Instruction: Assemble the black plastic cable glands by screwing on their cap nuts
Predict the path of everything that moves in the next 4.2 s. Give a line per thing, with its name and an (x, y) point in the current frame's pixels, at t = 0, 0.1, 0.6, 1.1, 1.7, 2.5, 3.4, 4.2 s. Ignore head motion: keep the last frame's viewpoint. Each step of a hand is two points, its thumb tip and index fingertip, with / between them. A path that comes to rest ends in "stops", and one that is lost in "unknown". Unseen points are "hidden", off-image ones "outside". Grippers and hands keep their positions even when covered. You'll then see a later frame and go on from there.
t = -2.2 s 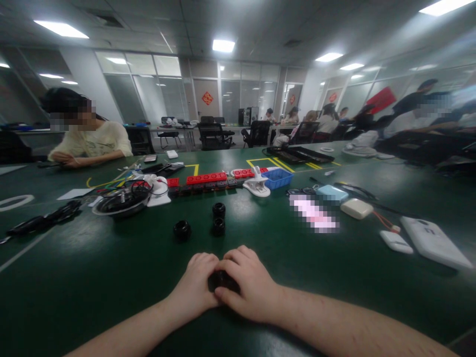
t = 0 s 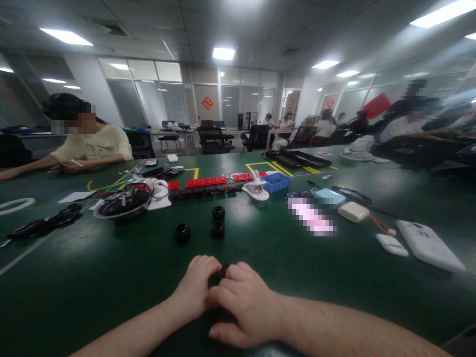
right hand: (209, 338)/(212, 304) (210, 332)/(214, 304) (220, 296)/(218, 280) (223, 282)/(221, 267) (221, 281)/(220, 260) (218, 278)/(217, 260) (217, 282)/(212, 272) (218, 282)/(215, 265)

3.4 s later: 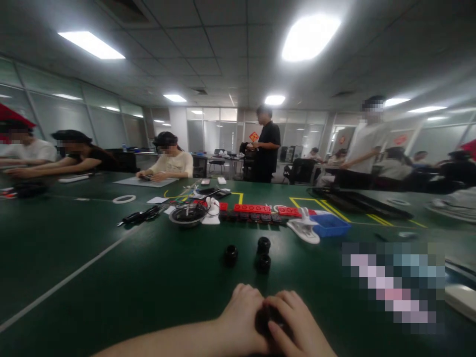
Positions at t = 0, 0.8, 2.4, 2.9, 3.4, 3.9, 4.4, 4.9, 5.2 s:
left hand: (276, 348)/(263, 319) (278, 350)/(263, 322) (271, 343)/(264, 322) (274, 345)/(261, 322) (278, 356)/(263, 324) outside/(267, 327) (274, 343)/(270, 328) stops

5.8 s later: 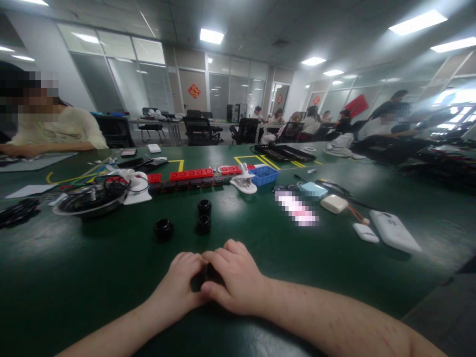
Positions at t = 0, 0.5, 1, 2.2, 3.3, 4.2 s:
black plastic cable gland: (204, 278) (200, 287) (203, 271) (205, 272) (205, 278) (205, 288)
left hand: (214, 289)/(211, 277) (212, 288)/(211, 280) (206, 280)/(206, 275) (210, 284)/(208, 276) (212, 285)/(213, 274) (210, 299)/(208, 286)
right hand: (199, 288)/(204, 265) (184, 353)/(197, 298) (192, 317)/(203, 290) (200, 281)/(207, 253) (198, 297)/(202, 262) (206, 306)/(196, 283)

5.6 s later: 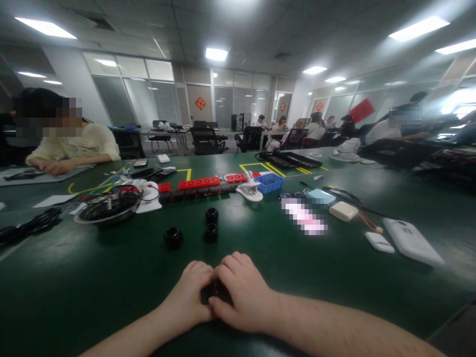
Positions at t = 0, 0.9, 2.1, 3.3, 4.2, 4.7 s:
left hand: (213, 303)/(217, 293) (222, 305)/(216, 297) (215, 291)/(213, 282) (222, 294)/(214, 286) (220, 300)/(216, 286) (212, 299)/(217, 284)
right hand: (213, 304)/(217, 286) (204, 348)/(205, 306) (215, 297)/(211, 275) (212, 292)/(213, 261) (214, 307)/(208, 279) (215, 303)/(206, 285)

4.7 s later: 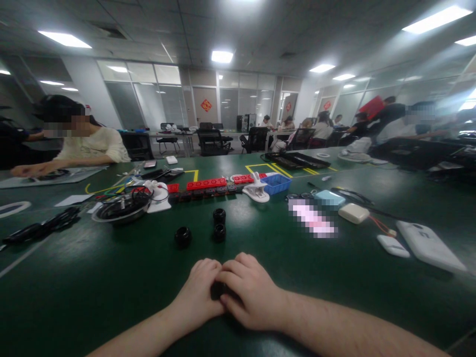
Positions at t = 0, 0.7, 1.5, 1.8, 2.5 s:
black plastic cable gland: (220, 289) (225, 284) (219, 285) (221, 282) (223, 278)
left hand: (221, 298)/(226, 284) (227, 297)/(224, 288) (224, 293)/(225, 290) (222, 291)/(222, 286) (230, 289)/(222, 281)
right hand: (225, 302)/(216, 284) (224, 295)/(224, 278) (213, 334)/(219, 314) (219, 329)/(224, 313) (227, 280)/(225, 266)

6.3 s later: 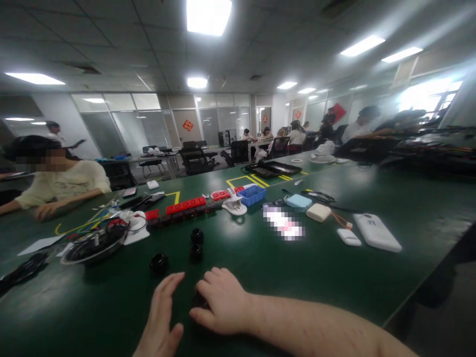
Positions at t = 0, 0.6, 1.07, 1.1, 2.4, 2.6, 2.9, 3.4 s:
black plastic cable gland: (200, 299) (194, 308) (187, 312) (188, 313) (189, 306) stops
left hand: (188, 325)/(183, 276) (202, 325)/(203, 303) (206, 324)/(202, 306) (206, 325)/(201, 306) (202, 319)/(194, 311) (201, 318)/(194, 310) stops
right hand: (190, 318)/(202, 296) (193, 316)/(187, 295) (168, 336)/(183, 308) (167, 338)/(183, 310) (183, 336)/(193, 332) (189, 317)/(199, 315) (192, 305)/(197, 295) (189, 311)/(194, 287)

